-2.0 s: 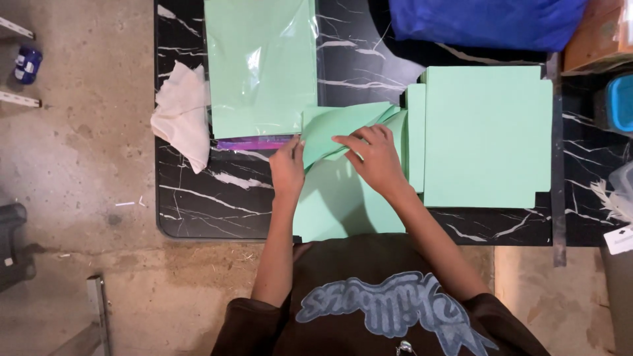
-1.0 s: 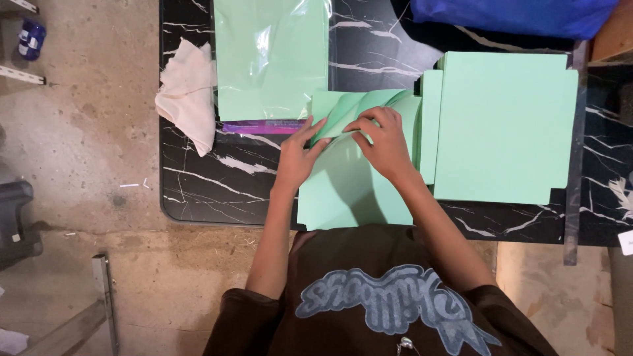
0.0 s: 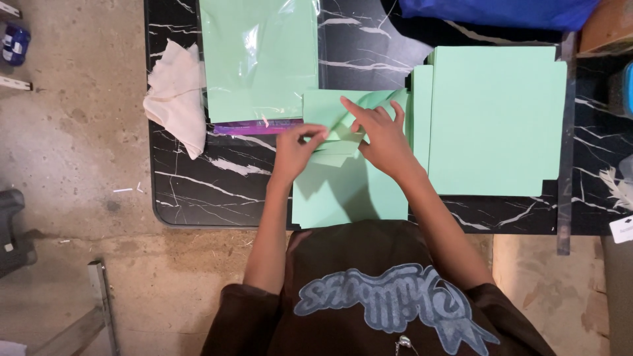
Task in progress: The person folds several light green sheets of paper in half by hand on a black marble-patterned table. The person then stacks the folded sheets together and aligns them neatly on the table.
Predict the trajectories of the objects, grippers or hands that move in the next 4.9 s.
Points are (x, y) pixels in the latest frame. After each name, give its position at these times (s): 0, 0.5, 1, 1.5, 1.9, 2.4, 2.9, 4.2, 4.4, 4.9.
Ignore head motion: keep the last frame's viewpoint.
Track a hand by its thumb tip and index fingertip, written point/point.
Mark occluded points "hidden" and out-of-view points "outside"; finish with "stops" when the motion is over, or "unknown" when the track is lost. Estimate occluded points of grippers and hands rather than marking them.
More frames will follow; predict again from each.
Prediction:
left hand: (323, 134)/(320, 126) (306, 120)/(303, 111) (314, 116)/(307, 116) (313, 122)/(309, 117) (307, 118)/(306, 119) (315, 118)/(305, 119) (303, 119)/(300, 116) (322, 132)/(318, 123) (317, 126)/(301, 111) (307, 126)/(292, 107)
right hand: (360, 142)/(342, 108) (361, 145)/(349, 136) (361, 146)/(349, 137) (348, 137)/(346, 124) (352, 141)/(347, 135) stops

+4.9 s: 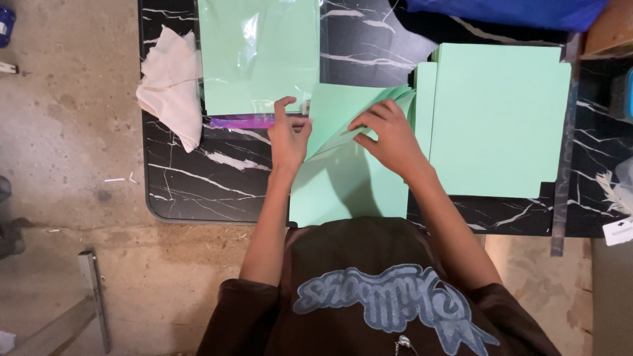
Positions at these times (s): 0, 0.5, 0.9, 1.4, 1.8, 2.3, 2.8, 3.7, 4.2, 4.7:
left hand: (309, 121)/(294, 101) (318, 124)/(308, 121) (318, 124)/(312, 120) (325, 127)/(310, 101) (317, 119)/(304, 108) (321, 124)/(316, 117) (319, 122)/(313, 123) (318, 123)/(315, 118) (334, 145)/(328, 122) (331, 137)/(326, 133)
right hand: (357, 140)/(355, 129) (353, 138)/(343, 113) (352, 136)/(345, 108) (351, 138)/(353, 128) (350, 136)/(353, 119) (344, 132)/(348, 118) (349, 135)/(356, 125) (345, 131)/(354, 123) (361, 140)/(356, 131) (355, 144)/(349, 112)

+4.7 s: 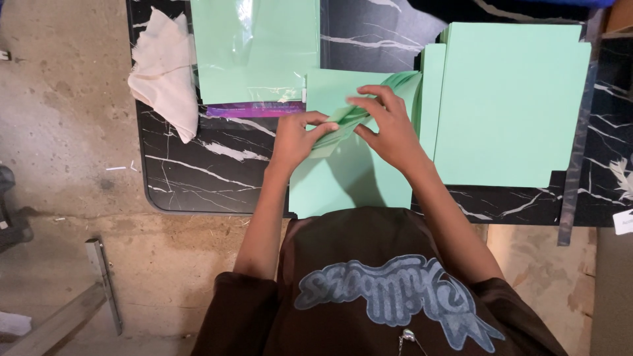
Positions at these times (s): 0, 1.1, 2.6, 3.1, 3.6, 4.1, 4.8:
left hand: (333, 124)/(328, 119) (325, 108)/(307, 82) (318, 103)/(303, 84) (327, 112)/(309, 89) (326, 112)/(325, 105) (324, 111)/(305, 91) (317, 106)/(311, 100)
right hand: (358, 132)/(351, 98) (364, 134)/(356, 125) (371, 127)/(353, 108) (372, 128)/(352, 105) (377, 132)/(356, 117) (377, 132)/(357, 119) (378, 136)/(356, 124)

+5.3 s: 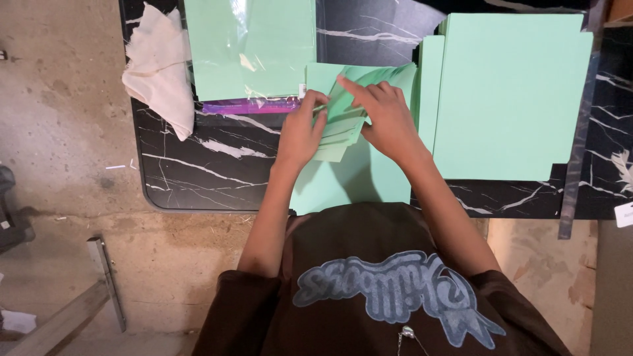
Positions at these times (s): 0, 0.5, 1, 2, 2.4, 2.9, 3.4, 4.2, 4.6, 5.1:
left hand: (324, 111)/(321, 100) (317, 112)/(300, 73) (325, 104)/(287, 70) (318, 96)/(303, 82) (320, 99)/(310, 97) (316, 100)/(303, 86) (317, 98)/(311, 93) (326, 110)/(324, 102) (334, 114)/(328, 104) (320, 115)/(314, 94)
right hand: (370, 126)/(341, 79) (364, 124)/(348, 109) (370, 124)/(355, 114) (370, 120)/(356, 107) (367, 120)/(357, 111) (375, 121)/(363, 113) (373, 120)/(363, 112) (373, 119)/(350, 78) (374, 120)/(355, 103) (371, 116)/(363, 102)

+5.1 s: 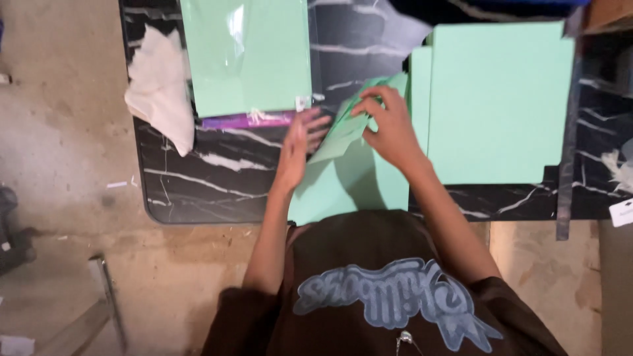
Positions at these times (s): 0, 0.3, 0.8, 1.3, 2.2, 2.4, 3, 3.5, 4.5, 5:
bunch of light green paper sheets: (353, 151) (357, 153) (336, 146) (357, 136) (376, 128) (360, 120) (400, 106) (408, 90) (556, 97) (532, 120)
left hand: (319, 125)/(314, 105) (338, 155)/(324, 128) (299, 151)/(291, 133) (300, 160)/(291, 138) (336, 161)/(321, 135) (322, 139)/(317, 123) (345, 126)/(344, 121) (350, 157)/(351, 149) (480, 105)/(469, 98) (468, 110)/(436, 64)
right hand: (368, 126)/(360, 112) (363, 121)/(376, 80) (378, 142)/(418, 107) (397, 131)/(400, 115) (394, 159)/(417, 132) (391, 145)/(394, 144) (384, 135)/(384, 131) (402, 160)/(416, 147) (578, 127)/(587, 114) (587, 131)/(619, 99)

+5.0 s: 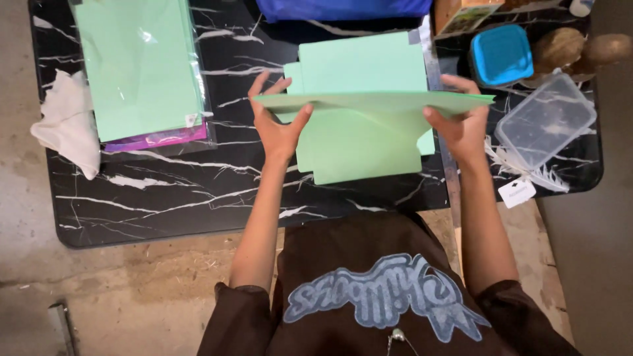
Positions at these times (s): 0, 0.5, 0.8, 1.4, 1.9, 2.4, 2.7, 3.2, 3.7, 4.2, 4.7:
bunch of light green paper sheets: (371, 111) (369, 97) (372, 93) (378, 80) (382, 99) (381, 98) (378, 102) (373, 113) (374, 114) (374, 117) (376, 119)
left hand: (316, 109)/(272, 74) (314, 108)/(299, 104) (318, 111)/(309, 104) (308, 86)/(289, 75) (325, 104)/(298, 74) (319, 106)/(309, 96) (318, 110)/(312, 102) (325, 128)/(310, 113) (320, 128)/(301, 105) (320, 121)/(299, 113) (306, 97)/(307, 97)
right hand: (422, 115)/(441, 83) (404, 117)/(409, 112) (411, 113)/(414, 112) (431, 96)/(436, 87) (430, 100)/(437, 86) (431, 101)/(432, 93) (428, 101)/(427, 99) (423, 127)/(433, 106) (432, 128)/(447, 106) (445, 124)/(438, 121) (441, 93)/(445, 92)

